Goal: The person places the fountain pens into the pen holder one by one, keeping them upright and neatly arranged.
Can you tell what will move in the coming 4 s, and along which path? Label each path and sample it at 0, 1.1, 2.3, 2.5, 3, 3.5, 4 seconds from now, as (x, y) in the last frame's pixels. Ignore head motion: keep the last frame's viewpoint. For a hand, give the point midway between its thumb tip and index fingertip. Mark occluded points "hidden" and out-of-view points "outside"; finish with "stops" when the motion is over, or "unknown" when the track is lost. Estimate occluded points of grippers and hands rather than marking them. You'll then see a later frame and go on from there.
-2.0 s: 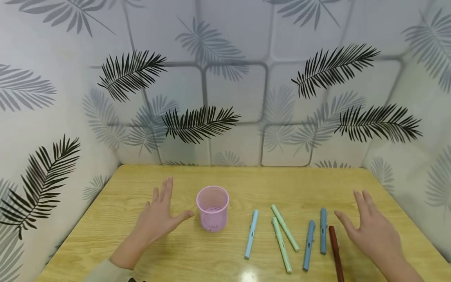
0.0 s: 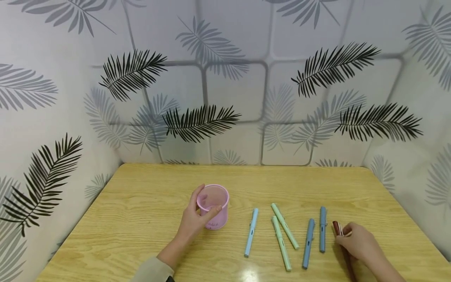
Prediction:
dark red fountain pen: (344, 251) (317, 213) (272, 188) (266, 187) (249, 178) (231, 180) (226, 193)
right hand: (331, 229) (311, 194) (272, 175) (267, 174) (252, 168) (235, 172) (229, 181)

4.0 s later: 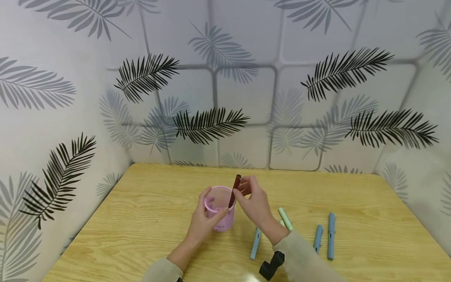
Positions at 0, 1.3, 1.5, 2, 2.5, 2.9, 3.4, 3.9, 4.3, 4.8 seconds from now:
dark red fountain pen: (233, 195) (218, 202) stops
right hand: (237, 183) (252, 193) (257, 194) (270, 197) (283, 199) (294, 202) (306, 209) (320, 213) (326, 215) (326, 219)

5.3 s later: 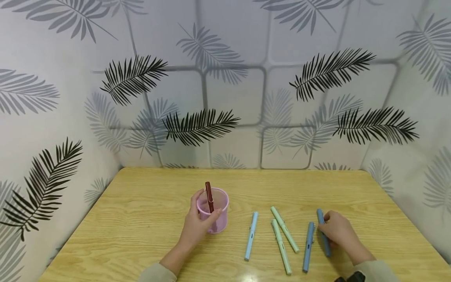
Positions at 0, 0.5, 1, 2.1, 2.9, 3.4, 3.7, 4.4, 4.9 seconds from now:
dark blue fountain pen: (323, 232) (325, 231) (320, 218) (280, 197) (250, 191) (237, 186) (231, 188) (226, 198) (211, 210)
right hand: (317, 218) (316, 211) (311, 199) (280, 185) (253, 180) (241, 176) (234, 178) (228, 188) (231, 190)

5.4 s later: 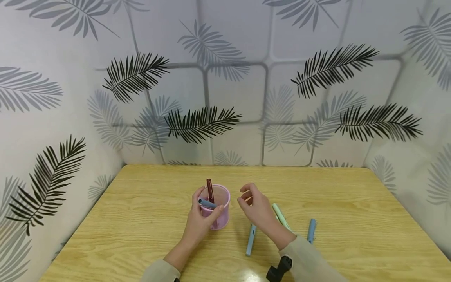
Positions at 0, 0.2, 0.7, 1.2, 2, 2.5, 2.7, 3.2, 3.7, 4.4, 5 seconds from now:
dark blue fountain pen: (311, 233) (311, 233) (311, 233) (311, 233) (311, 233) (311, 233) (311, 233) (311, 233) (320, 243) (323, 245) (322, 239)
right hand: (239, 191) (243, 192) (252, 196) (261, 200) (282, 205) (295, 208) (298, 213) (306, 218) (308, 224) (307, 226) (306, 218)

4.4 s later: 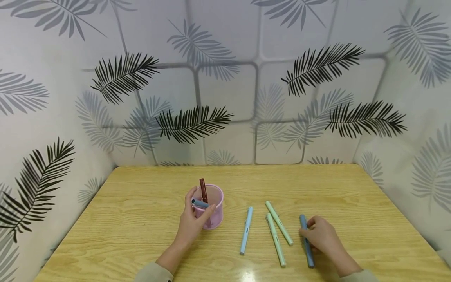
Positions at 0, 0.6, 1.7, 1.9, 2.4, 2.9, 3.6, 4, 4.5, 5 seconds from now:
dark blue fountain pen: (307, 240) (305, 235) (293, 212) (289, 205) (272, 192) (257, 184) (234, 181) (225, 184) (220, 190) (213, 198)
right hand: (299, 222) (298, 215) (290, 196) (288, 192) (274, 185) (259, 177) (238, 176) (229, 176) (223, 180) (222, 186)

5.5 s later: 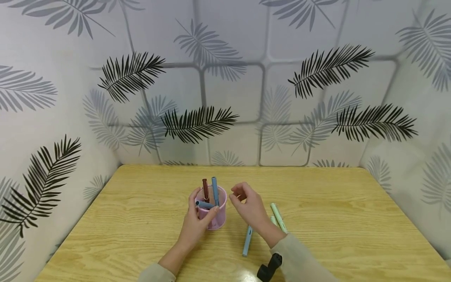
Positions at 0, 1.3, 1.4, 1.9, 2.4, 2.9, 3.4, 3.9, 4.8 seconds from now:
right hand: (232, 189) (263, 194) (265, 195) (271, 198) (275, 203) (276, 208) (275, 210) (275, 211) (275, 201)

